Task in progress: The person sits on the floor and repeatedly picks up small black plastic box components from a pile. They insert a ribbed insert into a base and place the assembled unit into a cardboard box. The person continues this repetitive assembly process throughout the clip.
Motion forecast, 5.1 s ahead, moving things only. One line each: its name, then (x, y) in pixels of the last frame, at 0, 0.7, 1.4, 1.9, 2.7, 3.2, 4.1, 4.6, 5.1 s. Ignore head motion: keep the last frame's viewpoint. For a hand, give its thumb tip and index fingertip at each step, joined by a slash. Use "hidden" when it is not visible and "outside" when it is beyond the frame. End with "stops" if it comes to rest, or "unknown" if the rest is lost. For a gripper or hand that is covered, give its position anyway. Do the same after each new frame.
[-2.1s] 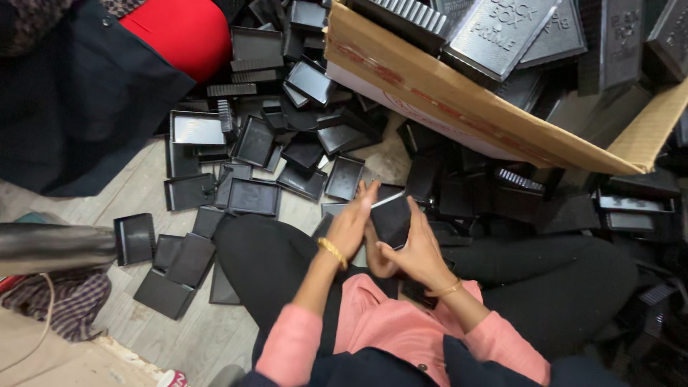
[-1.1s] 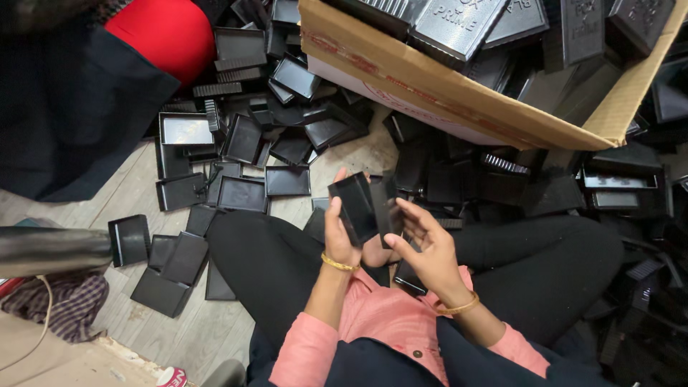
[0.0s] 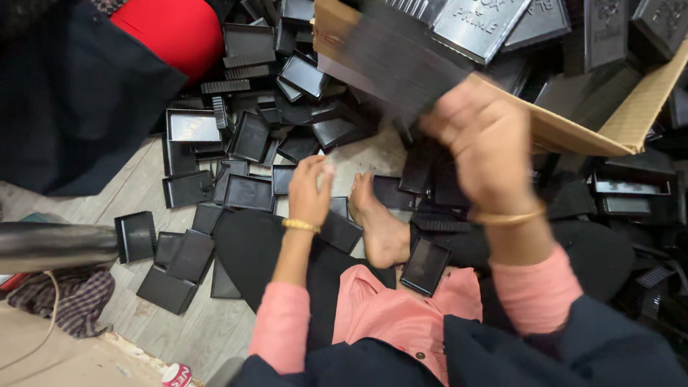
black plastic box lid: (285, 180) (294, 184) (334, 217) (341, 221) hidden hidden hidden hidden hidden
black plastic box half: hidden (331, 136) (393, 179) (418, 209) (387, 216) (377, 247) hidden hidden hidden
black ribbed box base: (299, 145) (299, 145) (299, 145) (297, 147) (368, 219) (372, 246) hidden hidden hidden
black ribbed box base: hidden hidden hidden hidden hidden hidden (336, 206) (316, 204) (367, 213)
black plastic box lid: hidden hidden hidden hidden hidden hidden hidden (375, 216) (389, 203)
left hand: (326, 176)/(327, 173) (311, 197)/(310, 190) (312, 197)/(324, 179) (307, 168)/(292, 150) (345, 192)/(370, 174) (343, 195)/(357, 212) (324, 222)/(319, 215) (290, 198)/(298, 175) (344, 191)/(364, 180)
right hand: (441, 105)/(443, 117) (347, 144)/(327, 119) (394, 185)/(389, 171) (416, 218)/(419, 191) (382, 230)/(396, 193) (377, 259)/(375, 259) (325, 232)/(319, 203) (376, 239)/(380, 208) (383, 230)/(397, 191)

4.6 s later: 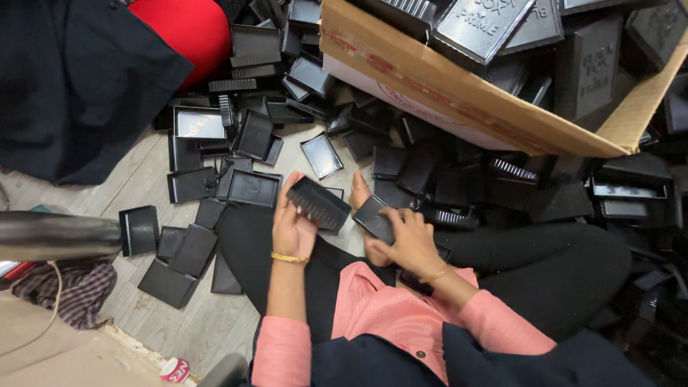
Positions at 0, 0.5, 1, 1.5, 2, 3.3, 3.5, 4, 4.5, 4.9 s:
black ribbed box base: (318, 204) (368, 215) (384, 214) (387, 226) hidden hidden hidden hidden hidden hidden
black plastic box lid: (376, 218) (391, 205) (391, 210) (384, 233) hidden hidden hidden hidden hidden hidden
shiny black box lid: (321, 155) (321, 155) (321, 155) (321, 155) (319, 152) (525, 255) (550, 244) (432, 214) (419, 245) (401, 253)
black ribbed box base: (449, 218) (449, 218) (449, 218) (449, 218) (449, 218) (460, 203) (461, 201) (441, 216) (441, 238) (427, 237)
left hand: (292, 197)/(301, 176) (346, 192)/(366, 181) (359, 195)/(377, 182) (359, 185)/(354, 202) (342, 171)/(339, 164) (420, 200)/(437, 191) (420, 216)/(433, 199) (392, 186)/(406, 172) (403, 208)/(416, 215) (382, 212)/(374, 219)
right hand: (376, 241)/(382, 210) (384, 231)/(398, 193) (385, 241)/(399, 204) (393, 246)/(400, 233) (466, 146)/(443, 139) (519, 285)/(541, 261) (529, 260)/(557, 235) (428, 238)/(444, 205) (427, 252)/(419, 237) (412, 268)/(413, 253)

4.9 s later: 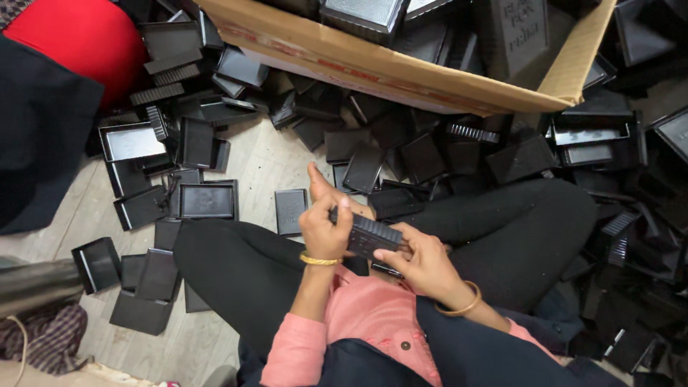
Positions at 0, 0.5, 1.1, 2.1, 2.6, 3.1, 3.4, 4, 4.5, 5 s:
black embossed box lid: (291, 212) (297, 201) (351, 218) (351, 224) hidden hidden hidden hidden hidden hidden
black ribbed box base: (363, 169) (363, 169) (357, 178) (359, 211) hidden hidden hidden hidden hidden hidden
black plastic box half: hidden hidden hidden hidden hidden (354, 153) (366, 159) (412, 168) (376, 192) (370, 193)
black ribbed box base: hidden hidden hidden hidden hidden hidden hidden (266, 193) (343, 175) (365, 202)
black ribbed box base: hidden hidden hidden hidden (145, 202) (128, 194) (140, 182) stops
black ribbed box base: (97, 266) (97, 266) (97, 266) (97, 266) (97, 266) (108, 241) (88, 238) stops
black plastic box tray: (208, 201) (208, 201) (208, 201) (208, 201) (208, 201) (262, 177) hidden hidden hidden hidden
shiny black box tray: (131, 142) (131, 142) (131, 142) (131, 142) (131, 142) (156, 143) (179, 134) stops
left hand: (344, 199)/(340, 207) (313, 214)/(299, 182) (327, 177)/(326, 165) (315, 177)/(330, 187) (167, 211)/(146, 215) (207, 195)/(160, 192) (267, 176)/(260, 154) (264, 169)/(264, 156) (312, 177)/(309, 160) (369, 206)/(347, 190)
right hand: (380, 252)/(381, 236) (381, 150)/(365, 127) (368, 218)/(375, 185) (388, 239)/(379, 219) (519, 73)/(500, 50) (358, 162)/(353, 125) (366, 176)/(368, 131) (425, 175)/(410, 158) (377, 214)/(386, 165) (387, 218)/(384, 173)

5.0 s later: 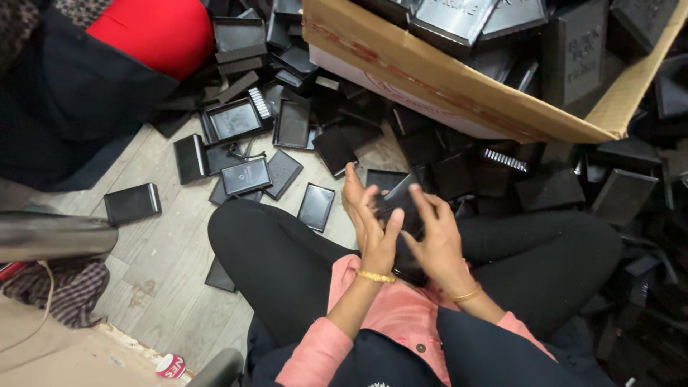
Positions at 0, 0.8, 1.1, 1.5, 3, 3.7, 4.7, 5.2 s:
black plastic box half: (400, 204) (379, 236) (368, 218) hidden hidden hidden hidden hidden
black ribbed box base: (393, 213) (385, 228) (370, 213) hidden hidden hidden hidden hidden
black plastic box half: (316, 206) (316, 206) (317, 208) (318, 211) (359, 221) (368, 201) (359, 214) (358, 199)
left hand: (397, 217)/(378, 199) (354, 194)/(355, 205) (330, 189)/(336, 193) (281, 191)/(278, 156) (327, 178)/(348, 187) (332, 184)/(349, 170) (330, 185)/(352, 179) (319, 176)/(316, 180)
right hand: (412, 232)/(416, 187) (386, 252)/(387, 242) (378, 227)/(384, 203) (326, 219)/(311, 200) (375, 232)/(367, 220) (367, 238)/(381, 206) (381, 235)/(373, 211) (377, 200)/(392, 195)

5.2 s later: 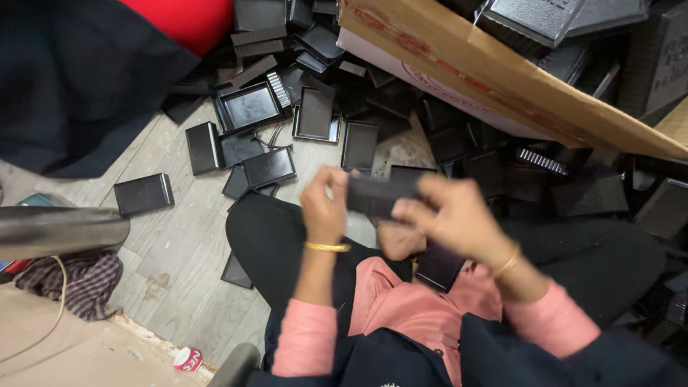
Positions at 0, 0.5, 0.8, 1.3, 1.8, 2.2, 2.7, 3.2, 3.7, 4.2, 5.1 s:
black embossed box lid: (269, 168) (289, 160) (320, 177) (340, 198) (372, 205) (374, 204) (366, 210) hidden hidden hidden hidden
black ribbed box base: (359, 146) (359, 146) (381, 145) (394, 195) (379, 204) (378, 202) (365, 205) hidden hidden hidden hidden
black ribbed box base: (204, 147) (224, 158) (205, 169) (205, 169) (205, 169) (205, 169) (205, 169) (210, 166) (291, 166) (338, 203) (385, 202)
black plastic box lid: hidden hidden hidden (272, 170) (272, 170) (272, 170) (272, 170) (272, 170) (332, 184) (393, 208) (395, 194)
shiny black box tray: (249, 106) (249, 106) (276, 130) (276, 120) stops
left hand: (339, 169)/(335, 172) (308, 177)/(272, 152) (337, 191)/(307, 167) (310, 176)/(334, 160) (347, 177)/(368, 160) (347, 175)/(366, 165) (337, 177)/(331, 188) (246, 146)/(222, 143) (274, 149)/(273, 135) (301, 175)/(328, 161) (376, 170)/(381, 157)
right hand: (403, 200)/(419, 194) (362, 148)/(376, 146) (387, 153)/(393, 135) (392, 226)/(394, 186) (382, 227)/(388, 182) (389, 215)/(383, 185) (381, 219)/(400, 210) (342, 194)/(328, 176) (355, 200)/(357, 188) (416, 221)/(410, 190) (392, 221)/(396, 180)

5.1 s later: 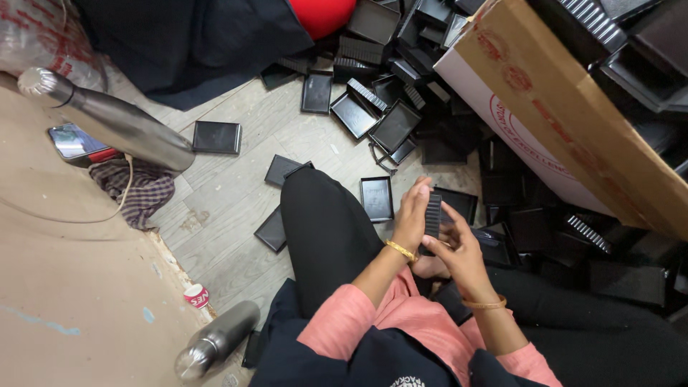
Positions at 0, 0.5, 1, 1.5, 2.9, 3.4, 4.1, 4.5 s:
black plastic box lid: (435, 218) (427, 229) hidden hidden hidden hidden hidden hidden
black plastic box tray: (376, 199) (376, 199) (392, 211) (399, 180) (432, 209) (417, 236) hidden hidden
assembled black plastic box: hidden hidden hidden hidden hidden hidden (559, 116) outside
left hand: (423, 191)/(429, 182) (425, 196)/(402, 202) (385, 174)/(379, 168) (397, 162)/(401, 152) (418, 196)/(430, 169) (398, 190)/(388, 201) (409, 205)/(419, 201) (452, 102)/(464, 85)
right hand: (424, 242)/(439, 206) (437, 241)/(437, 233) (518, 155)/(510, 147) (444, 185)/(450, 153) (422, 239)/(437, 206) (420, 250)/(431, 233) (599, 138)/(615, 98) (610, 55)/(660, 29)

